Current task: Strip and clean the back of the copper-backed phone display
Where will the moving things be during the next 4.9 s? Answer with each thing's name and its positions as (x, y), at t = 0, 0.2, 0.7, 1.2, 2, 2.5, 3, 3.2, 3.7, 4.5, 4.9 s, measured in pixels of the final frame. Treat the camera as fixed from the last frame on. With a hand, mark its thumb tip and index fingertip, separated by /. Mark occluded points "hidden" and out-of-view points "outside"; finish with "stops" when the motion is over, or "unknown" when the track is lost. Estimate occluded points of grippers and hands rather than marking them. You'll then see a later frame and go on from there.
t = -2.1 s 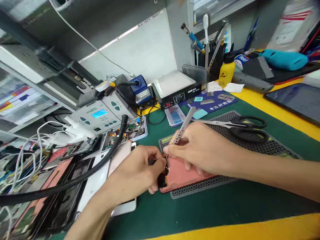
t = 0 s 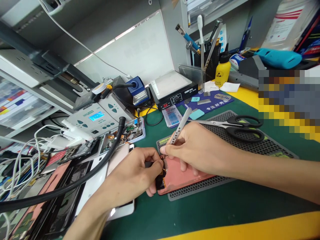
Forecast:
right hand: (166, 149)/(184, 164) (167, 151)/(183, 165) (168, 151)/(179, 164) (168, 152)/(182, 165) (167, 152)/(182, 165) (167, 149)/(181, 163) (169, 150)/(183, 163) (169, 150)/(182, 165) (169, 149)/(183, 164) (167, 151)/(177, 161) (169, 151)/(176, 160)

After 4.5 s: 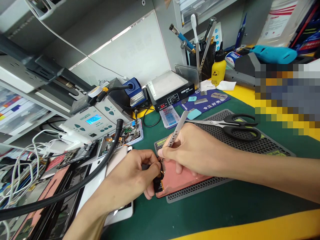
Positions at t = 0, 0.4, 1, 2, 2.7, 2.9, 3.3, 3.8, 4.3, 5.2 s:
copper-backed phone display: (182, 175) (182, 175) (182, 175) (183, 175) (183, 174) (183, 174) (186, 173) (188, 171) (195, 179) (178, 172)
perforated metal tweezers: (176, 133) (176, 134) (176, 132) (177, 131) (177, 129) (178, 129) (180, 126) (186, 119) (187, 116) (236, 40)
left hand: (162, 168)/(158, 176) (160, 169)/(158, 176) (161, 168)/(158, 175) (161, 168)/(157, 177) (165, 167)/(159, 178) (166, 165)/(158, 179) (150, 144)/(151, 165) (161, 171)/(155, 166) (167, 178)/(154, 177) (152, 190)/(151, 197)
right hand: (164, 152)/(173, 163) (165, 152)/(173, 162) (165, 152)/(175, 163) (167, 151)/(173, 161) (166, 150)/(173, 162) (166, 150)/(172, 158) (164, 147)/(172, 154) (168, 137)/(173, 146) (168, 134)/(171, 138) (187, 53)/(187, 67)

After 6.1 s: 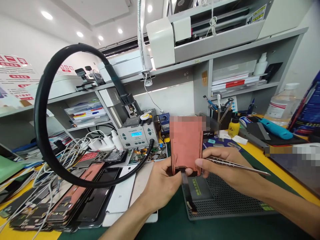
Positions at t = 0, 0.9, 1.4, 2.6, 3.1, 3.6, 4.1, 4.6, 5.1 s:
copper-backed phone display: (186, 145) (185, 152) (186, 153) (186, 152) (187, 151) (186, 150) (186, 153) (182, 163) (177, 164)
perforated metal tweezers: (233, 165) (233, 159) (235, 159) (240, 159) (235, 155) (235, 156) (232, 157) (222, 169) (219, 164)
left hand: (196, 173)/(195, 166) (192, 172)/(202, 179) (193, 186)/(203, 186) (196, 182)/(203, 182) (192, 192)/(200, 181) (193, 175)/(197, 181) (178, 155)/(184, 161) (184, 166)/(187, 168) (181, 164)/(184, 169)
right hand: (195, 160)/(199, 171) (195, 164)/(202, 170) (195, 161)/(202, 169) (200, 160)/(202, 166) (198, 156)/(199, 161) (198, 157)/(200, 162) (196, 157)/(197, 161) (190, 167)/(189, 158) (193, 161)/(192, 158)

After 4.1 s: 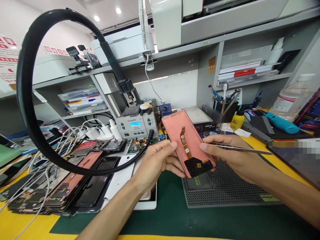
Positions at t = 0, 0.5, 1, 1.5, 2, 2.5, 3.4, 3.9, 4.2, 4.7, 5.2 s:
copper-backed phone display: (189, 143) (183, 154) (178, 155) (180, 150) (181, 148) (184, 143) (185, 144) (180, 144) (183, 141) (185, 140) (182, 139)
perforated metal tweezers: (240, 149) (227, 160) (227, 155) (242, 164) (255, 165) (259, 165) (249, 149) (248, 161) (254, 164) (254, 162) (249, 152)
left hand: (181, 145)/(187, 152) (186, 157)/(189, 158) (182, 155)/(186, 159) (188, 153)/(190, 159) (188, 151)/(189, 157) (181, 147)/(186, 152) (179, 145)/(189, 148) (197, 161)/(196, 155) (191, 157)/(195, 161) (193, 163)/(199, 154) (192, 157)/(192, 153)
right hand: (200, 148)/(200, 152) (192, 158)/(191, 149) (196, 152)/(196, 149) (197, 154)/(198, 150) (203, 153)/(204, 149) (217, 149)/(220, 146) (208, 140)/(209, 136) (208, 146)/(208, 145) (207, 147)/(211, 146) (206, 147)/(210, 145) (221, 150)/(218, 139)

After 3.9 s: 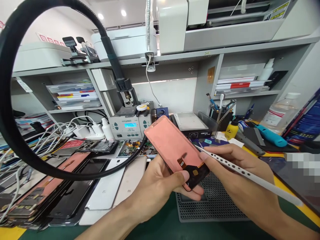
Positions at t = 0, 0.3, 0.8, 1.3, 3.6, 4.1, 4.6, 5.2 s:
copper-backed phone display: (177, 151) (180, 147) (182, 147) (179, 145) (182, 146) (183, 145) (176, 144) (162, 136)
perforated metal tweezers: (246, 173) (253, 177) (253, 175) (248, 164) hidden hidden (256, 165) (236, 138)
left hand: (193, 170)/(192, 164) (188, 165)/(192, 171) (190, 172)/(196, 163) (189, 166)/(189, 161) (184, 161)/(194, 164) (186, 162)/(195, 166) (181, 155)/(186, 163) (174, 149)/(168, 152)
right hand: (205, 155)/(205, 153) (204, 155)/(208, 154) (203, 155)/(207, 154) (219, 161)/(216, 148) unknown

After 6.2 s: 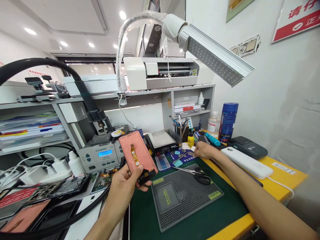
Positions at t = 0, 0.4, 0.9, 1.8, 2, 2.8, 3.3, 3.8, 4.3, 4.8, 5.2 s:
copper-backed phone display: (138, 157) (144, 160) (154, 168) (158, 175) (158, 174) (159, 174) (158, 173) (159, 175) (160, 175) (161, 177) (161, 178)
double-edge razor blade: hidden hidden (162, 174) (159, 183) (160, 183) (162, 184) (162, 184) (161, 184) (160, 182) (159, 184) (159, 186)
left hand: (147, 164)/(144, 168) (151, 165)/(148, 170) (155, 172)/(161, 178) (157, 176)/(166, 185) (157, 178)/(164, 193) (159, 177)/(167, 188) (159, 176)/(164, 193) (158, 177)/(164, 190) (157, 171)/(166, 188) (157, 173)/(168, 187) (159, 174)/(169, 186)
right hand: (191, 154)/(192, 151) (189, 145)/(190, 144) (164, 173)/(162, 177) (161, 182)/(162, 189) (161, 183)/(162, 189) (161, 184)/(163, 193) (161, 184)/(161, 189) (161, 184)/(161, 192) (162, 181)/(159, 191) (162, 184)/(160, 190) (164, 185)/(163, 201)

